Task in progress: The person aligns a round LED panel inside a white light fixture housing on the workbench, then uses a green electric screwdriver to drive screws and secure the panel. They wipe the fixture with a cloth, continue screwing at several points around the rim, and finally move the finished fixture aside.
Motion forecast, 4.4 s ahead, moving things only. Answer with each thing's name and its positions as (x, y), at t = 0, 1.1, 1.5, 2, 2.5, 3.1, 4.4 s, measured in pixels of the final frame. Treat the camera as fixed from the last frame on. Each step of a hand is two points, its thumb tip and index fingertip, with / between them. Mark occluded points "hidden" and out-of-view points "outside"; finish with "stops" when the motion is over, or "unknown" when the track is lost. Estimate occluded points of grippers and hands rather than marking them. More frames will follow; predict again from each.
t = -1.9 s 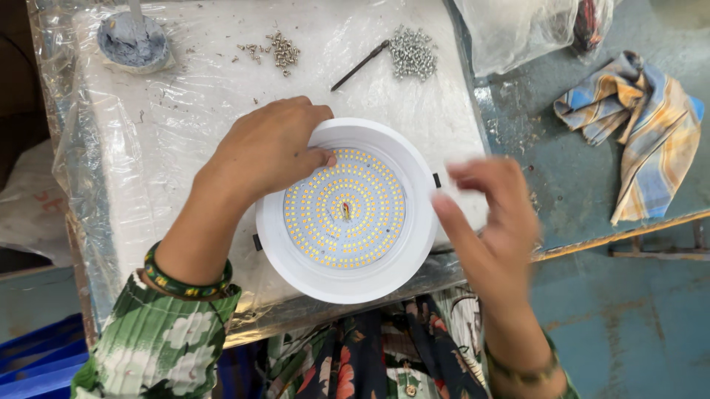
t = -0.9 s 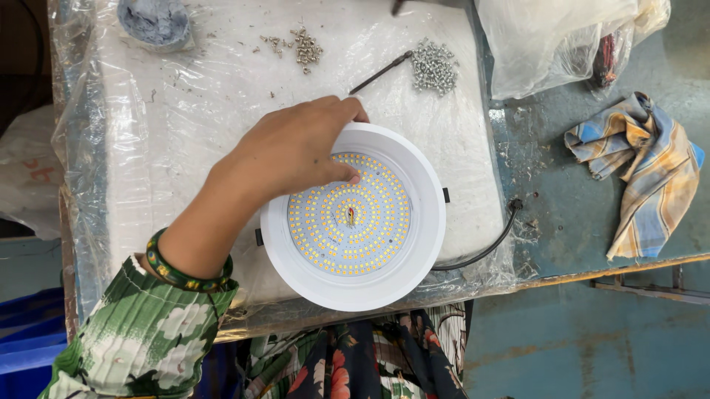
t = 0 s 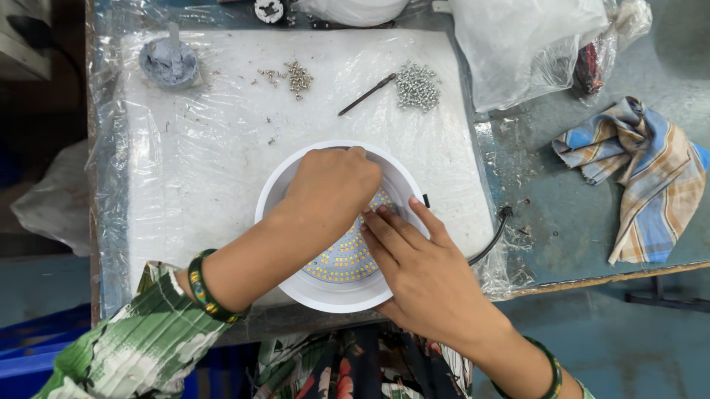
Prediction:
blue and tan plaid cloth: (646, 172) (646, 172) (646, 172) (646, 172) (646, 172) (646, 172) (569, 167)
round LED panel: (344, 227) (328, 217) (329, 218) (330, 219) (329, 218) (330, 217) (343, 225)
left hand: (353, 194)/(354, 185) (339, 168)/(337, 163) (340, 174)/(345, 166) (345, 171)/(342, 166) (346, 183)/(347, 175) (345, 164)/(340, 161) (325, 170)/(332, 147)
right hand: (379, 293)/(368, 226) (342, 301)/(354, 216) unknown

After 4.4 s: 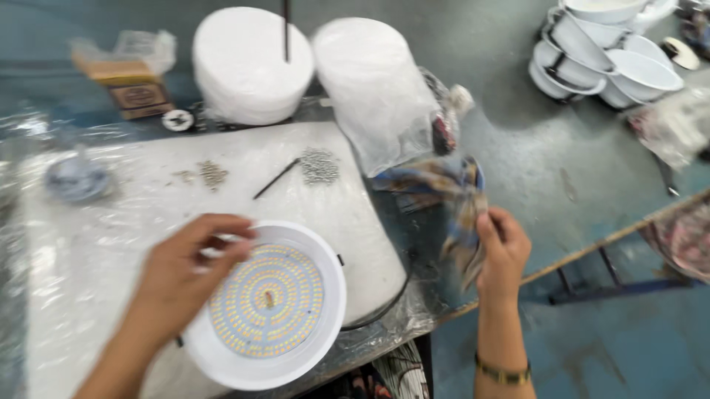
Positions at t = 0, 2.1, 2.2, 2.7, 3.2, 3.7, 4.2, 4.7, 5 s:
green electric screwdriver: (286, 28) outside outside (423, 43) (422, 68) (439, 96) (451, 103) (445, 113) (440, 109)
blue and tan plaid cloth: (455, 205) (266, 216) stops
small metal screw: hidden hidden (257, 222) (272, 244) (274, 243) (284, 249) hidden hidden hidden
left hand: (247, 248)/(252, 227) (236, 218)/(234, 205) (251, 229)/(249, 209) (272, 249)/(258, 213) (272, 247)/(258, 212) (284, 253)/(274, 220) (303, 244)/(306, 223) (295, 243)/(303, 228) (292, 245)/(303, 229)
right hand: (480, 223)/(481, 216) outside outside (450, 36)/outside (471, 51)/(335, 17) (516, 114)/(371, 89) (473, 155)/(369, 131) (459, 162)/(359, 133) (452, 162)/(355, 134)

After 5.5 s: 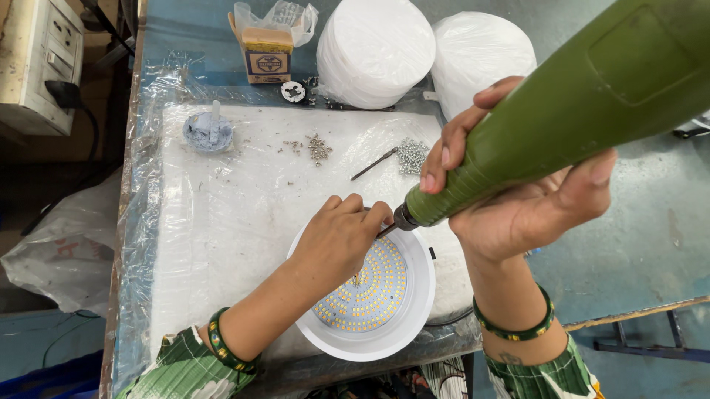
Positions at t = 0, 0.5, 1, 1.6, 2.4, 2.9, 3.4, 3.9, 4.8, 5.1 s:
green electric screwdriver: (560, 114) (548, 110) (521, 108) (587, 149) (643, 242) (655, 244) (647, 250) (640, 245) (593, 225) (593, 216)
small metal screw: hidden hidden hidden hidden hidden (379, 258) (395, 287) (395, 287) hidden hidden
left hand: (367, 231)/(383, 222) (364, 258)/(366, 232) (363, 273)/(358, 255) (362, 250)/(360, 232) (305, 207)/(310, 197) (375, 264)/(371, 256) (392, 293)/(394, 267) (391, 292)/(395, 262) (384, 285)/(396, 251) (390, 283)/(397, 252)
right hand: (622, 170)/(481, 130) (605, 162)/(463, 130) (601, 147)/(454, 137) (709, 199)/(560, 107) outside/(620, 224) outside/(644, 221) outside/(701, 195) outside/(668, 207) (684, 280)/(520, 222) (663, 282)/(492, 214)

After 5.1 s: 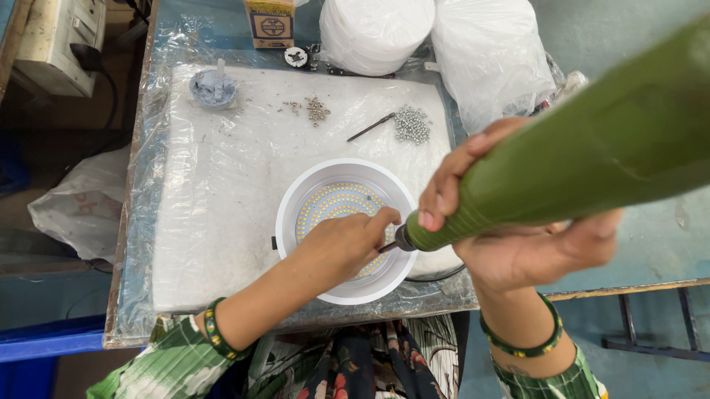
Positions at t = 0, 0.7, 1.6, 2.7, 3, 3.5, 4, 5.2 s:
green electric screwdriver: (571, 161) (553, 150) (548, 155) (594, 195) (611, 197) (608, 191) (579, 186) (536, 180)
left hand: (386, 251)/(394, 221) (326, 297)/(343, 277) (330, 302)/(346, 280) (388, 258)/(387, 248) (386, 256)/(382, 244) (389, 252)/(386, 243) (380, 253)/(379, 244) (354, 273)/(363, 241)
right hand: (630, 216)/(478, 168) (579, 213)/(443, 156) (614, 218)/(461, 158) outside/(570, 183) outside/(630, 150) outside/(635, 149) outside/(542, 185) (628, 231)/(485, 175)

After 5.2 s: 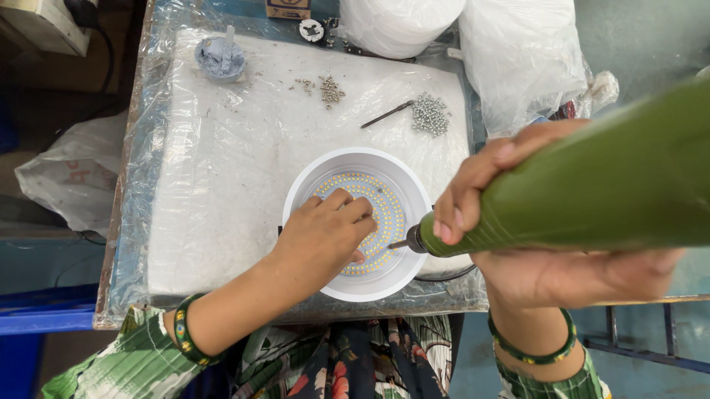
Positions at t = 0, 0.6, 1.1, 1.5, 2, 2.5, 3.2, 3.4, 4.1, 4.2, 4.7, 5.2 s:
green electric screwdriver: (577, 188) (561, 141) (560, 149) (565, 166) (564, 167) (574, 184) (642, 139) (653, 156) (628, 183) (629, 192) (588, 246) (602, 233)
left hand: (357, 264)/(369, 232) (350, 269)/(373, 231) (347, 267)/(372, 229) (347, 272)/(372, 230) (352, 269)/(373, 230) (354, 268)/(374, 227) (360, 258)/(376, 217) (380, 250)/(392, 227) (377, 255)/(378, 246) (379, 251)/(377, 245) (343, 229)/(337, 222) (345, 233)/(342, 225)
right hand: (689, 256)/(514, 176) (633, 207)/(465, 150) (636, 215)/(469, 152) (636, 221)/(486, 162) (665, 216)/(504, 169) (685, 244)/(516, 177) outside/(548, 155) outside/(592, 157) outside/(642, 140) outside/(652, 145) (694, 193)/(627, 213) (683, 195)/(622, 232)

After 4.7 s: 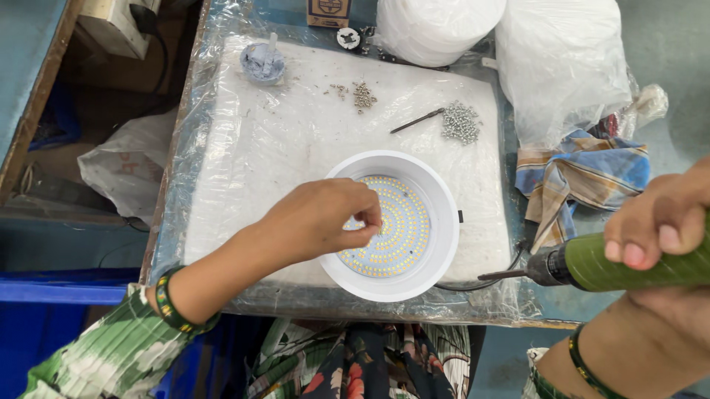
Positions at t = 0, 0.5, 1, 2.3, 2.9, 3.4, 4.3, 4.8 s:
green electric screwdriver: (627, 266) (643, 253) (626, 273) (577, 205) (545, 138) (531, 128) (492, 97) (481, 91)
left hand: (368, 231)/(362, 225) (369, 236)/(367, 228) (363, 235)/(367, 211) (366, 221)/(371, 174) (351, 191)/(375, 164) (352, 188)/(374, 167) (359, 180)/(346, 163) (364, 179)/(355, 186)
right hand: outside/(673, 234) outside/(667, 254) outside (676, 214)/(688, 188) outside/(572, 87) (696, 182)/(547, 93) (639, 132)/(492, 77) (630, 117)/(474, 72)

